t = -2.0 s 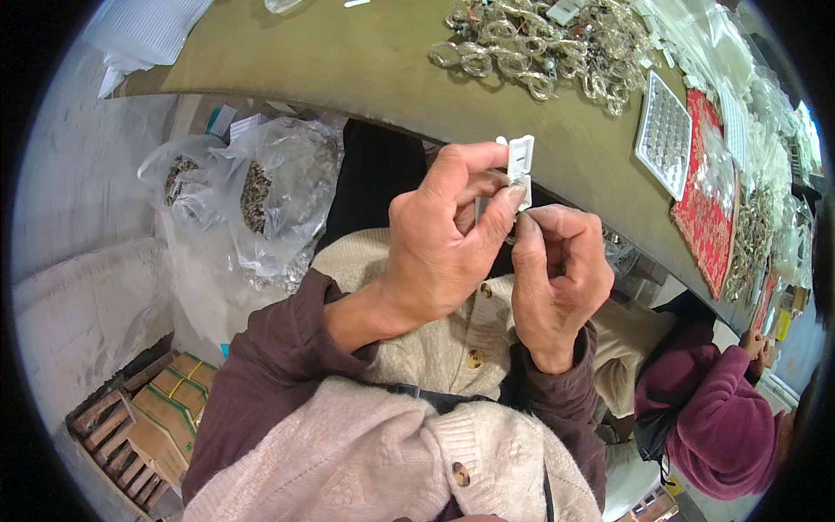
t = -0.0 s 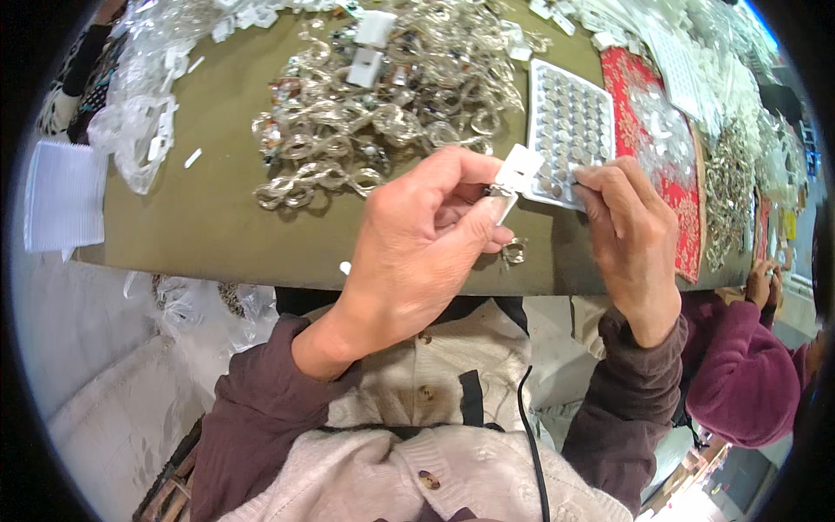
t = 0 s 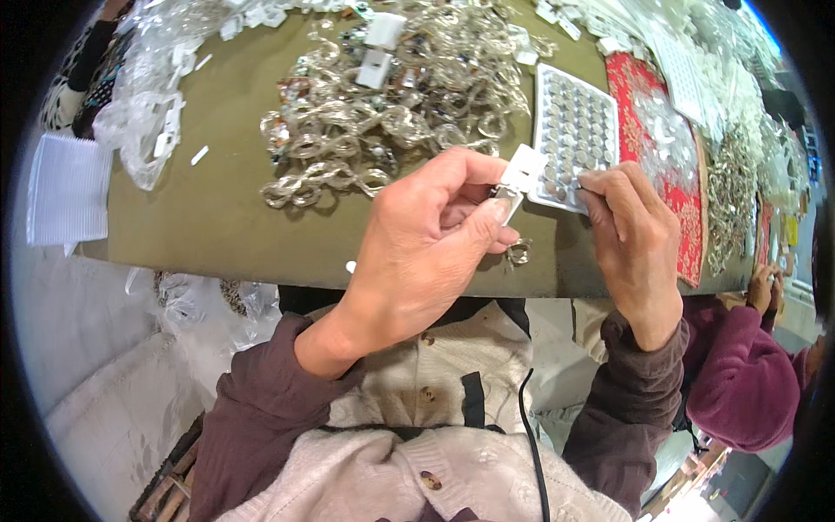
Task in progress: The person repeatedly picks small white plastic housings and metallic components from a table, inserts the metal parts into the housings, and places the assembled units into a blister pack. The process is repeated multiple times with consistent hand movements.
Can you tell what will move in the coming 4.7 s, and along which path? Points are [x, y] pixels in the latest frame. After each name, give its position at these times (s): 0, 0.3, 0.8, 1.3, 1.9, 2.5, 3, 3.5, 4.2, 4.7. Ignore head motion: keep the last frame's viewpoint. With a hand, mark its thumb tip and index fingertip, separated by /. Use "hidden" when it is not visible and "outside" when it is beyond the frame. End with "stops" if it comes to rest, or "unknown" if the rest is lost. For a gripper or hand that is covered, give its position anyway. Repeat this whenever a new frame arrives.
white hinged plastic housing with wire light: [518, 180] [513, 168] [519, 171] [514, 192] [507, 204] [514, 188] [522, 194] [524, 208] [496, 211] [460, 210]
silver button cell battery: [579, 179] [546, 200] [528, 200] hidden hidden hidden hidden hidden hidden hidden
silver button cell battery: hidden hidden hidden hidden [612, 177] [570, 207] [510, 208] hidden hidden hidden
left hand: [503, 206]/[506, 176] [504, 206]/[504, 165] [503, 204]/[508, 169] [512, 208]/[508, 165] [502, 223]/[498, 199] [500, 219]/[502, 188] [504, 224]/[504, 182] [501, 233]/[507, 203] [470, 206]/[490, 186] [433, 208]/[454, 182]
right hand: [597, 202]/[593, 185] [551, 217]/[557, 202] [537, 218]/[547, 200] [534, 206]/[533, 202] [621, 195]/[628, 182] [576, 218]/[587, 207] [520, 224]/[532, 211] [530, 219]/[532, 171] [491, 243]/[511, 207] [463, 234]/[473, 212]

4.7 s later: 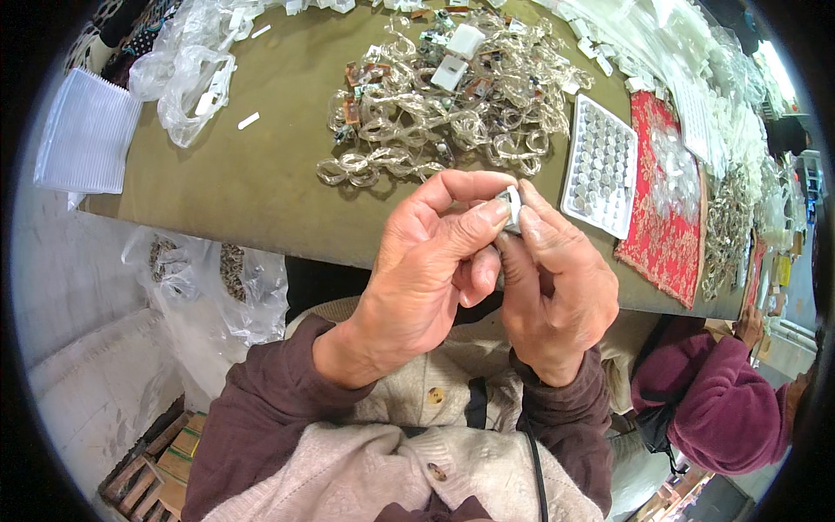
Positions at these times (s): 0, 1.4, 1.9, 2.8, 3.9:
white hinged plastic housing with wire light: [510, 210] [497, 220] [543, 258] [553, 220] [538, 246]
left hand: [492, 204]/[507, 185] [474, 216]/[485, 195] [528, 234]/[535, 223] [553, 216]/[539, 198] [527, 223]/[523, 219]
right hand: [506, 233]/[524, 212] [497, 249]/[513, 225] [574, 294]/[604, 268] [676, 241]/[675, 239] [568, 255]/[564, 232]

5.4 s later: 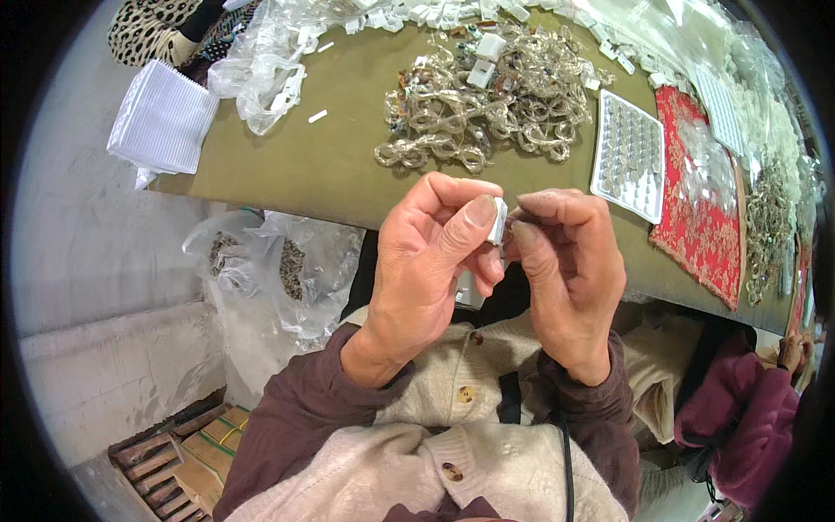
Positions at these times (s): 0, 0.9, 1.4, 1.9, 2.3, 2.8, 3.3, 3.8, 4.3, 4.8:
white hinged plastic housing with wire light: [496, 221] outside hidden hidden hidden hidden hidden hidden hidden hidden
coiled wire light with metal contact: hidden hidden hidden hidden outside [467, 38] [619, 31] [615, 192] [550, 221] [546, 221]
left hand: [480, 202]/[489, 198] outside outside [464, 40]/[471, 30] [416, 3]/outside [442, 43]/[460, 17] [564, 98]/[566, 55] [306, 61]/[299, 56] [275, 117]/[264, 118] [278, 132]/[271, 125]
right hand: [526, 224]/[526, 205] [538, 234]/[539, 226] [533, 243]/[536, 230] [618, 189]/[611, 167] [604, 130]/[599, 106] [487, 51]/[485, 30] [634, 45]/[624, 29] [620, 202]/[630, 180] [553, 233]/[570, 218] [547, 230]/[565, 221]

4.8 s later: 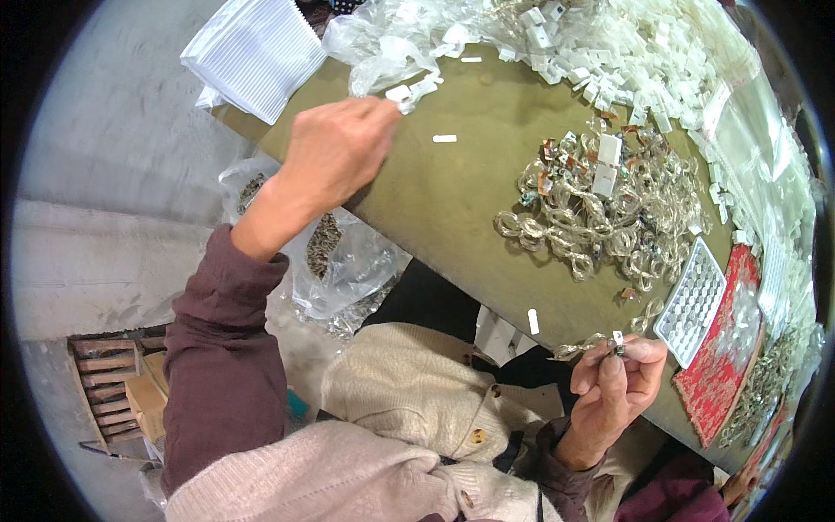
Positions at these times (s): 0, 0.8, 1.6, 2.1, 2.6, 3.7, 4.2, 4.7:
coiled wire light with metal contact: [614, 346] [611, 343] [586, 333] [584, 318] [559, 304] [573, 378] [582, 380] [590, 387]
white hinged plastic housing: [410, 94] [422, 80] [468, 176] [590, 297] [571, 284] [556, 289] [560, 297] [565, 298]
left hand: [391, 128]/[387, 119] [404, 81]/[400, 66] [451, 197]/[458, 172] [560, 322]/[571, 276] [562, 318]/[555, 285] [559, 294]/[540, 277] [560, 314]/[535, 287] [567, 309]/[547, 288]
right hand: [614, 357]/[627, 350] [611, 354]/[624, 345] [582, 347]/[598, 341] [587, 333]/[593, 321] [558, 326]/[583, 302] [567, 337]/[578, 333] [559, 335]/[563, 331] [577, 351]/[592, 346]

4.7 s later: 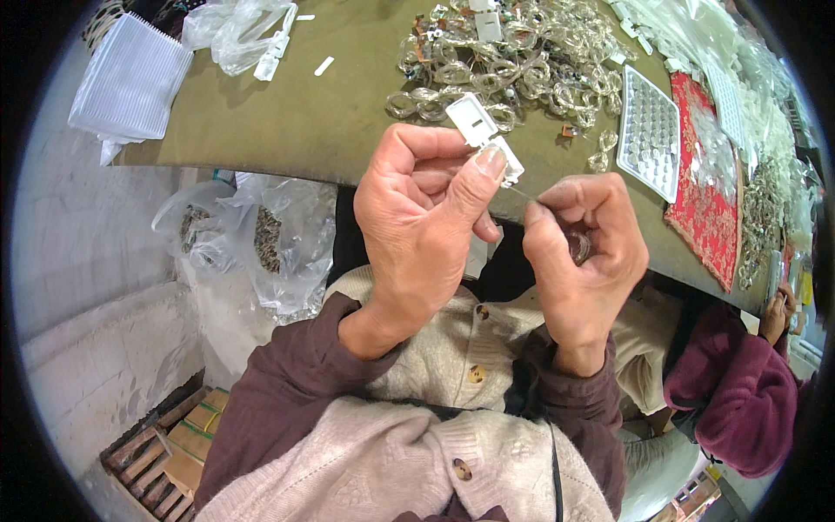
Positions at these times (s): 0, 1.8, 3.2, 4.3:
coiled wire light with metal contact: [571, 243] [507, 257] hidden hidden
white hinged plastic housing: [484, 138] [490, 153] [611, 157] [610, 162]
silver button cell battery: hidden hidden [632, 158] [603, 174]
left hand: [498, 157]/[467, 148] [501, 178]/[463, 155] [603, 157]/[600, 155] [586, 184]/[595, 156]
right hand: [538, 210]/[553, 198] [517, 208]/[520, 208] [647, 171]/[647, 155] [606, 200]/[619, 184]

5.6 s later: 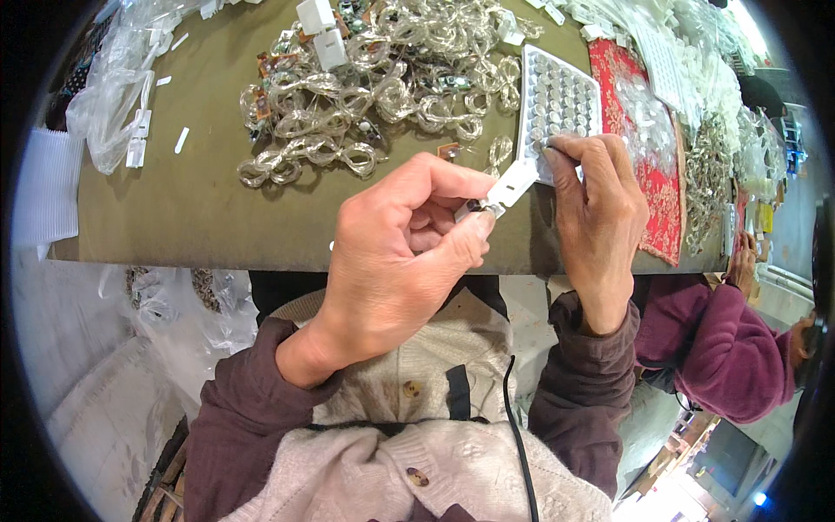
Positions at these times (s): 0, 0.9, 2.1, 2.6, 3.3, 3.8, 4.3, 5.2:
white hinged plastic housing: [502, 193] [492, 168] [482, 204] [475, 223] [500, 261] [566, 232] [556, 214] [570, 234]
silver button cell battery: [547, 145] [509, 191] hidden hidden hidden hidden hidden hidden
left hand: [483, 220]/[483, 192] [479, 206]/[473, 164] [475, 221]/[470, 181] [457, 215]/[472, 190] [477, 237]/[494, 223] [565, 210]/[560, 206] [548, 188]/[555, 185] [577, 216]/[563, 207]
right hand: [559, 161]/[565, 147] [506, 206]/[525, 193] [504, 212]/[510, 187] [468, 247]/[492, 224] [513, 294]/[529, 272] [641, 190]/[644, 183] [595, 231]/[599, 215] [573, 231]/[593, 201]

